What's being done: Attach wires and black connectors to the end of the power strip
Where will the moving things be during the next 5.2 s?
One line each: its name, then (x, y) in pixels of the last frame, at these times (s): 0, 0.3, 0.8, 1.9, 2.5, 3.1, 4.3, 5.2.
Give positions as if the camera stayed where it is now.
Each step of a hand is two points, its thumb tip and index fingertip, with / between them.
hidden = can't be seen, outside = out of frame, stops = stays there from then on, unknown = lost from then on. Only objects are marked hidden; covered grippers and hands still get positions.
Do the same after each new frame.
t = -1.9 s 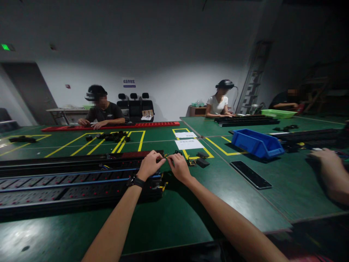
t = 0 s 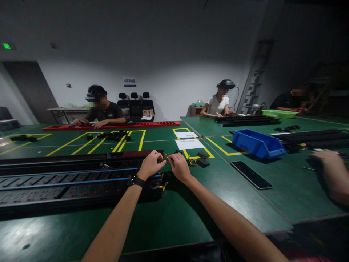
left hand: (166, 161)/(162, 162) (166, 160)/(161, 162) (164, 158)/(162, 161) (166, 162)/(165, 155) (166, 161)/(166, 156) stops

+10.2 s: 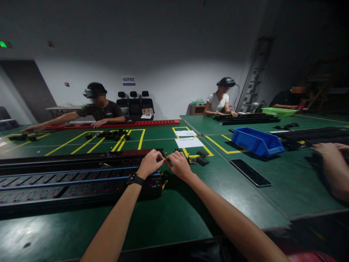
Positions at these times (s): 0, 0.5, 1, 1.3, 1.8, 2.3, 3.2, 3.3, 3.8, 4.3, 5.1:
short yellow-green wire: (165, 158) (165, 157) (166, 155) (166, 155) (166, 155) (165, 156) (166, 155) (166, 155) (166, 154) (166, 154) (174, 160)
left hand: (163, 160)/(162, 160) (163, 160)/(161, 161) (165, 157)/(162, 162) (164, 155)/(163, 162) (164, 158)/(161, 160) (163, 159)/(160, 158) (165, 155)/(163, 160) (165, 154)/(163, 161) (163, 153)/(162, 162) (165, 155)/(162, 160) (157, 155)/(158, 155)
right hand: (166, 160)/(167, 160) (167, 159)/(167, 159) (168, 157)/(168, 158) (168, 157)/(168, 158) (168, 158)/(168, 159) (168, 158)/(168, 159) (168, 157)/(168, 158) (168, 157)/(168, 158) (168, 157)/(168, 157) (169, 157)/(168, 156) (176, 160)/(178, 161)

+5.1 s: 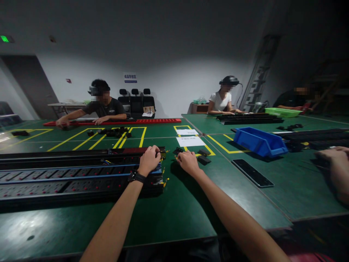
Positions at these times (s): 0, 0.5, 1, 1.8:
left hand: (159, 153)/(159, 153) (163, 151)/(160, 157) (164, 161)/(159, 167) (163, 167)/(158, 173)
right hand: (177, 158)/(179, 159) (199, 147)/(199, 149) (200, 158)/(195, 157) (196, 160)/(196, 158)

